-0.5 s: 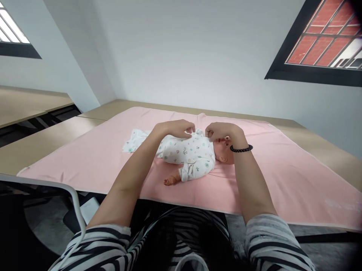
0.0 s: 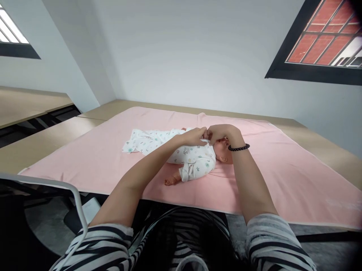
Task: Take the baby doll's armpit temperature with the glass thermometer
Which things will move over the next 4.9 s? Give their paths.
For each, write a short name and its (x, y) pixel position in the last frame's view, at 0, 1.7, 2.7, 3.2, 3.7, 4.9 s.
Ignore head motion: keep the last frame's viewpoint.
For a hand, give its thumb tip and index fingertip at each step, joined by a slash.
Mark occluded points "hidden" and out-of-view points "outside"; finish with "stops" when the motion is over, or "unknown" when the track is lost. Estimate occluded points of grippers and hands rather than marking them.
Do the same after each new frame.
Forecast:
left hand: (206, 144)/(205, 138) (205, 148)/(201, 142) (206, 149)/(203, 146) stops

